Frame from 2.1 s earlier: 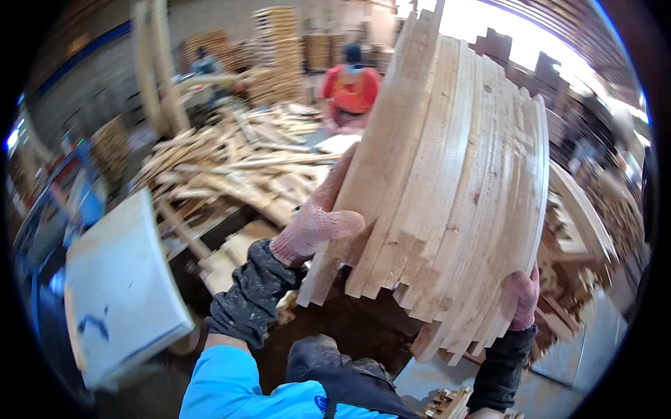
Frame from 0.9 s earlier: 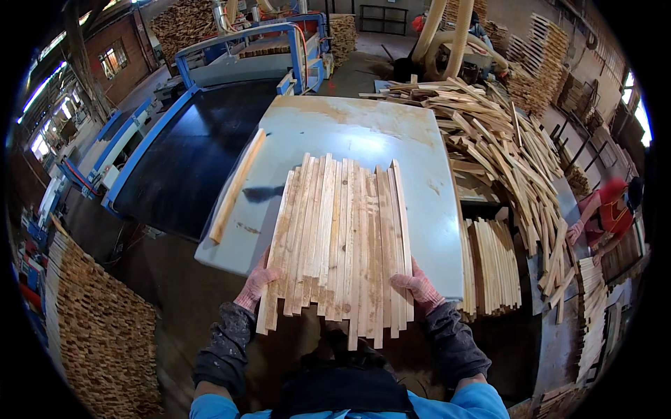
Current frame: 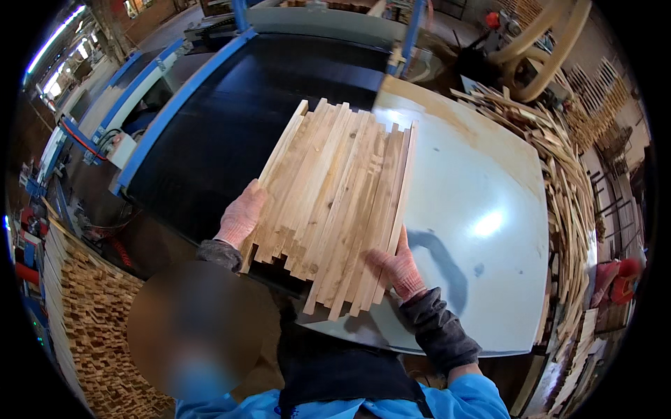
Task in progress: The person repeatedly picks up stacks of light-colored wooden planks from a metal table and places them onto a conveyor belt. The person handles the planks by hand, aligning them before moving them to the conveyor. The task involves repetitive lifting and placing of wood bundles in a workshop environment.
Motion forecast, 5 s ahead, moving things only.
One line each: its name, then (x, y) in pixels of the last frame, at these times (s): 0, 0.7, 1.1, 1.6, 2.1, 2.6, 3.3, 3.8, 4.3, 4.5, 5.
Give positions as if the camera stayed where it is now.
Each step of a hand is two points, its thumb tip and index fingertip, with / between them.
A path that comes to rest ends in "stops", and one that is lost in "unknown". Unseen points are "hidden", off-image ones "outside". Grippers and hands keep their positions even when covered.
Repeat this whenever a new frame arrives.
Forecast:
bundle of light wooden planks: (330, 204) (181, 146) (199, 113) hidden hidden hidden hidden hidden hidden hidden hidden
narrow wooden plank: (273, 168) (143, 131) hidden hidden hidden hidden hidden hidden hidden hidden hidden
left hand: (261, 192)/(255, 182) (134, 202)/(138, 194) (166, 173)/(172, 165) (312, 192)/(322, 194) (428, 306)/(431, 306) (482, 343)/(482, 343) (499, 370)/(497, 366) (528, 350)/(530, 339) (541, 339)/(543, 327) (540, 341)/(541, 332) (537, 349)/(549, 333)
right hand: (369, 252)/(388, 221) (192, 168)/(229, 159) (203, 163)/(213, 153) (336, 267)/(341, 261) (387, 341)/(386, 334) (437, 372)/(433, 368) (492, 383)/(488, 380) (514, 372)/(509, 382) (519, 381)/(520, 391) (515, 384)/(516, 391) (515, 388)/(516, 394)

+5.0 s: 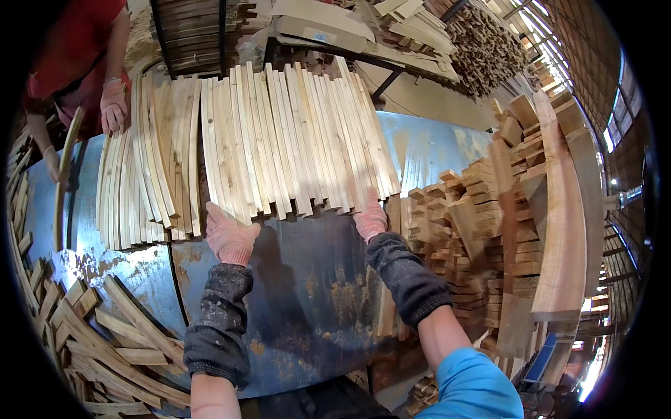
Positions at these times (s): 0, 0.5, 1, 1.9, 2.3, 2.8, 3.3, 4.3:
bundle of light wooden planks: (283, 141) (293, 198) (306, 315) (289, 312) (292, 314) (304, 337) (279, 409) hidden
left hand: (254, 227)/(206, 204) (250, 284)/(210, 260) (263, 384)/(223, 367) (223, 328)/(204, 307) (234, 338)/(223, 318) (249, 367)/(244, 349) outside unknown
right hand: (358, 206)/(370, 188) (365, 275)/(373, 250) (361, 375)/(376, 347) (356, 326)/(357, 328) (345, 335)/(358, 333) (362, 346)/(360, 337) (364, 382)/(358, 366) unknown

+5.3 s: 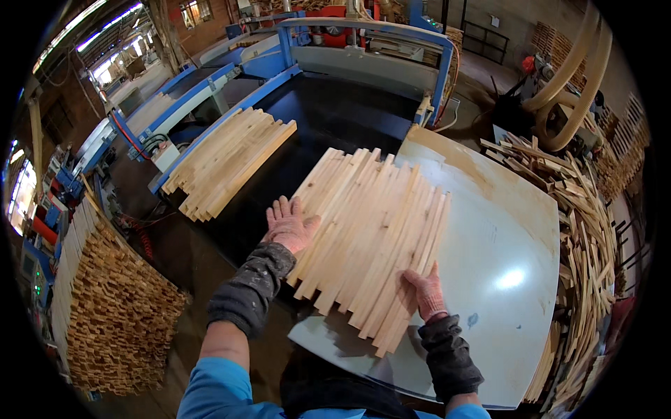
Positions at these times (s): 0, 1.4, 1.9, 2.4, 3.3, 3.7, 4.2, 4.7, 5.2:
bundle of light wooden planks: (367, 241) (321, 207) (315, 206) (335, 147) (335, 147) hidden hidden hidden hidden
narrow wooden plank: hidden (403, 266) (387, 256) (387, 256) (387, 256) hidden hidden hidden hidden
left hand: (316, 218)/(293, 196) (184, 164)/(167, 152) (169, 163)/(163, 151) (204, 261)/(223, 270) outside outside outside unknown
right hand: (408, 272)/(422, 258) (411, 264)/(430, 263) (368, 213)/(391, 216) (333, 266)/(352, 264) outside outside outside unknown

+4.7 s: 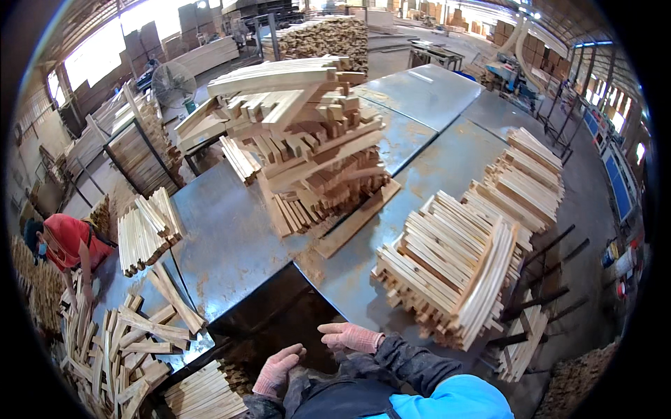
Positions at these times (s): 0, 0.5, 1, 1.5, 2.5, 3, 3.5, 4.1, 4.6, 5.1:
small bundle of wooden planks: (278, 75) (278, 75) (278, 75) (278, 75) (277, 76) (293, 79) (269, 94) (247, 85) (156, 168) outside
left hand: (295, 357)/(301, 348) (221, 260)/(232, 253) (182, 120)/(186, 117) (202, 121)/(211, 111) (250, 59)/(250, 53) (277, 74)/(269, 82) (266, 78)/(259, 88) (234, 77)/(234, 72) (142, 168)/(139, 149) outside
right hand: (325, 340)/(321, 332) (297, 261)/(299, 258) (326, 144)/(332, 140) (304, 104)/(318, 110) (279, 86)/(287, 79) (285, 85)/(304, 89) (275, 103)/(298, 81) (261, 110)/(276, 71) (200, 193)/(191, 122) (193, 418)/(145, 390)

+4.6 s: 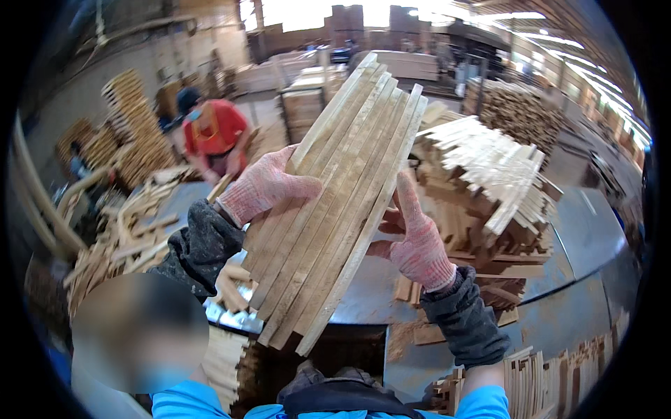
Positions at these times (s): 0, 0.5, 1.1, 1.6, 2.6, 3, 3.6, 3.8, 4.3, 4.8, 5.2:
small bundle of wooden planks: (335, 199) (146, 387) outside hidden hidden hidden hidden hidden hidden hidden hidden
left hand: (319, 188)/(322, 155) (138, 385)/(128, 355) outside unknown
right hand: (366, 252)/(401, 172) (187, 392)/(164, 341) outside unknown

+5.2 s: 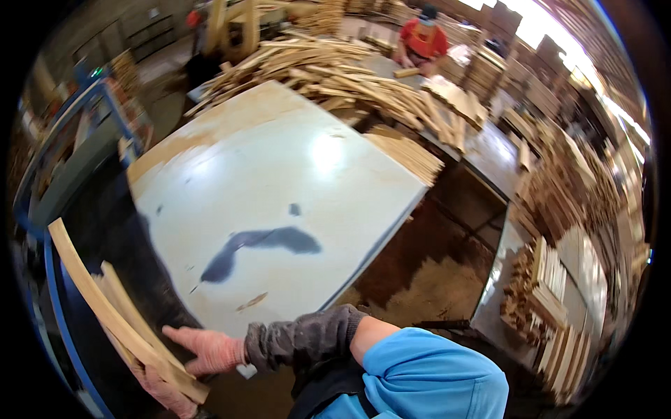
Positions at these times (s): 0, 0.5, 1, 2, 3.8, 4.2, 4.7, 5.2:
flat wide wooden plank: (113, 319) (410, 160) (404, 184) hidden hidden hidden hidden hidden
left hand: (152, 368)/(139, 357) (425, 221)/(413, 207) (418, 194)/(406, 192) (423, 182)/(423, 187) (559, 131)/(556, 137) (561, 134)/(560, 142) (562, 142)/(562, 148) (564, 140)/(565, 145)
right hand: (192, 370)/(168, 325) (415, 262)/(421, 222) (464, 250)/(467, 244) (491, 211)/(487, 217) (583, 178)/(581, 189) (587, 184)/(583, 187) (582, 181)/(581, 187) (583, 178)/(587, 188)

